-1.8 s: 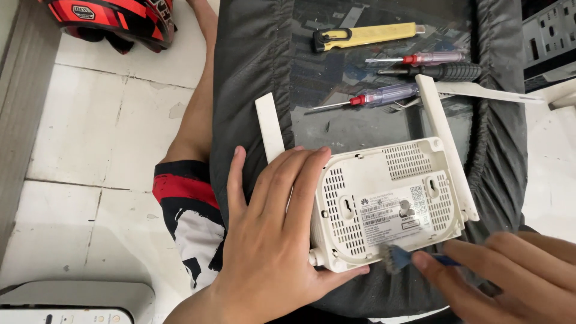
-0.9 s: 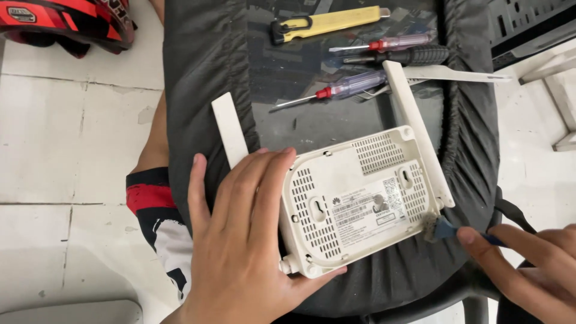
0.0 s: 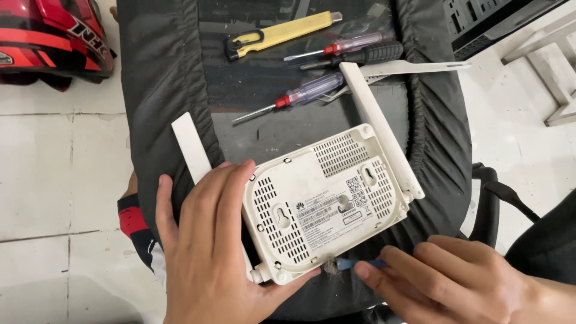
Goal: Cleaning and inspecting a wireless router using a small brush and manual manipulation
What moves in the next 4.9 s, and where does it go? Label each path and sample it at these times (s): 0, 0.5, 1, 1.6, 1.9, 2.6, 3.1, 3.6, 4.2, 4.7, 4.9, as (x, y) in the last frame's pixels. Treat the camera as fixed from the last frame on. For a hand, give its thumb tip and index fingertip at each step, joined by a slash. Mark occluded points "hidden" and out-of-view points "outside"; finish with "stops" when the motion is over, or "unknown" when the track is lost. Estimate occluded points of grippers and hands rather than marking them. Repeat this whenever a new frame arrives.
white wireless router: (322, 202) (324, 202) (333, 200) (331, 197) (335, 192) (334, 200) (335, 197) (332, 197) (329, 202) (328, 207) (329, 209)
small blue brush: (373, 264) (473, 207) (460, 179) (480, 171) (474, 187) (441, 128) (436, 130) (462, 166) (437, 165) (408, 160) (381, 162)
left hand: (325, 260)/(247, 168) (324, 257)/(249, 161) (325, 237)/(258, 159) (320, 228)/(254, 155) (329, 232)/(258, 155) (323, 233)/(256, 159) (328, 238)/(257, 159) (325, 240)/(255, 159) (319, 247)/(249, 162) (327, 268)/(250, 169) (327, 269)/(251, 168)
right hand: (373, 264)/(374, 268) (462, 212)/(459, 207) (467, 179)/(441, 169) (494, 177)/(468, 171) (471, 199)/(449, 177) (430, 137)/(404, 122) (421, 138)/(408, 124) (444, 180)/(430, 162) (422, 177)/(406, 157) (419, 171)/(398, 159) (366, 169)/(356, 155)

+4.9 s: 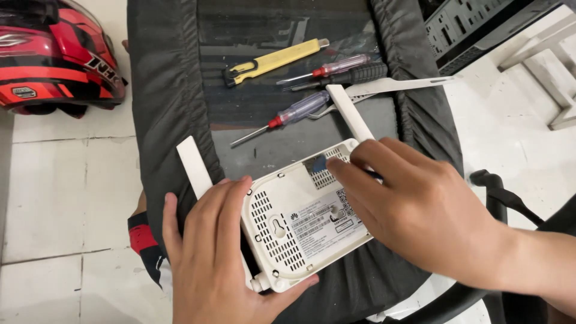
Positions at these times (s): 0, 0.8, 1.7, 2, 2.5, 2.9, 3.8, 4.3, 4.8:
white wireless router: (317, 216) (313, 210) (296, 221) (295, 222) (300, 218) (301, 216) (324, 210) (322, 213) (331, 215)
small blue brush: (360, 171) (362, 190) (278, 204) (287, 218) (347, 263) (333, 274) (387, 255) (442, 242) (452, 249)
left hand: (319, 273)/(244, 182) (319, 270)/(244, 181) (315, 279)/(205, 183) (314, 281)/(205, 185) (309, 277)/(221, 184) (301, 269)/(230, 186) (321, 270)/(254, 178) (323, 277)/(251, 186) (322, 290)/(263, 182)
right hand: (348, 178)/(337, 166) (354, 204)/(332, 191) (272, 198)/(251, 200) (281, 224)/(252, 223) outside/(310, 267) (320, 304)/(303, 279) (383, 262)/(382, 261) (453, 243)/(426, 230) (450, 257)/(436, 239)

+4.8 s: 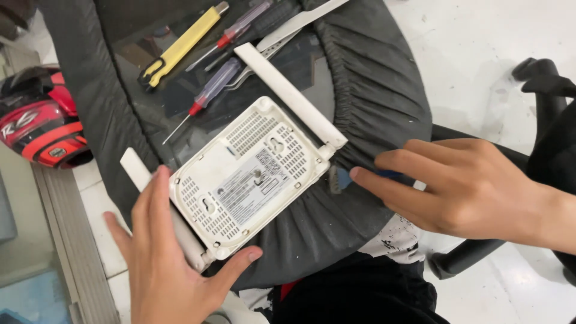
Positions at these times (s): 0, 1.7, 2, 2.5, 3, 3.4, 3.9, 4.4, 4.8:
white wireless router: (248, 178) outside (47, 178) (233, 210) (223, 220) (215, 222) (224, 221) (219, 219) (224, 219)
small blue brush: (380, 176) (372, 194) (378, 185) (342, 198) (276, 166) (283, 202) (274, 135) (286, 202) (263, 130)
left hand: (257, 249)/(158, 170) outside outside/(10, 184) (185, 237)/(216, 209) (173, 234)/(234, 193) (163, 234)/(228, 189) (173, 236)/(240, 193) (170, 237)/(239, 190) (180, 237)/(242, 195)
right hand: (383, 184)/(358, 170) (400, 197)/(366, 180) (401, 177)/(373, 171) (360, 214)/(314, 199) (285, 167)/(252, 169) (283, 217)/(257, 201) (280, 138)/(249, 139) (278, 284)/(272, 186) (258, 120)/(242, 124)

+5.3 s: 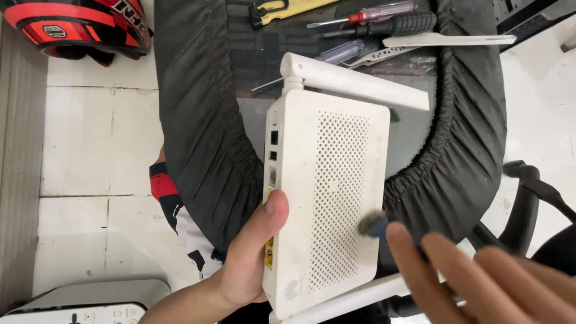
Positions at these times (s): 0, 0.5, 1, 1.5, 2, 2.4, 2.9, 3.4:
white wireless router: (328, 200) (331, 204) (325, 203) (325, 212) (328, 206) (327, 206) (336, 213) (331, 210)
small blue brush: (414, 247) (403, 278) (370, 127) (414, 66) (432, 90) (392, 95) (424, 98) (398, 89)
left hand: (278, 197)/(342, 176) (277, 202)/(342, 184) (265, 195)/(335, 171) (258, 186)/(341, 188) (261, 183)/(334, 183) (259, 184)/(333, 180) (264, 194)/(334, 191) (261, 194)/(332, 190)
right hand: outside/(396, 228) outside/(405, 269) (387, 134)/(369, 135) (409, 66)/(393, 62) (444, 83)/(410, 66) (405, 96)/(381, 90) (458, 93)/(421, 84) (429, 88)/(394, 76)

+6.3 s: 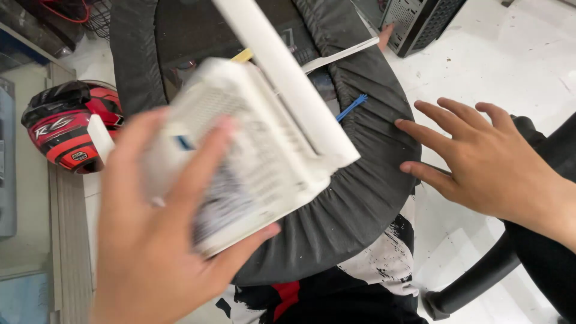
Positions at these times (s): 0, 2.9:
white wireless router: (239, 153) (338, 182)

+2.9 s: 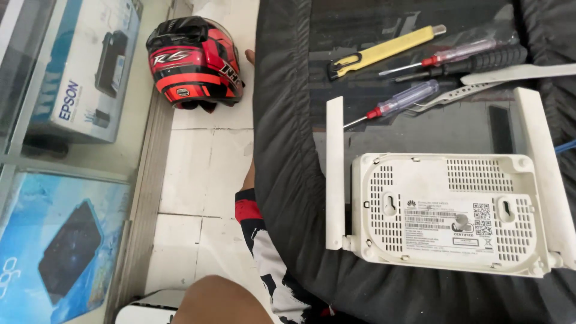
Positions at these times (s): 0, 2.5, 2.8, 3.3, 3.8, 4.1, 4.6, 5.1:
white wireless router: (448, 212) (414, 184) (389, 165) (375, 178) (374, 187) (371, 178) (360, 173) (360, 175)
small curved metal tweezers: hidden hidden (536, 287) (516, 290) (521, 292) (513, 293) (533, 283) outside

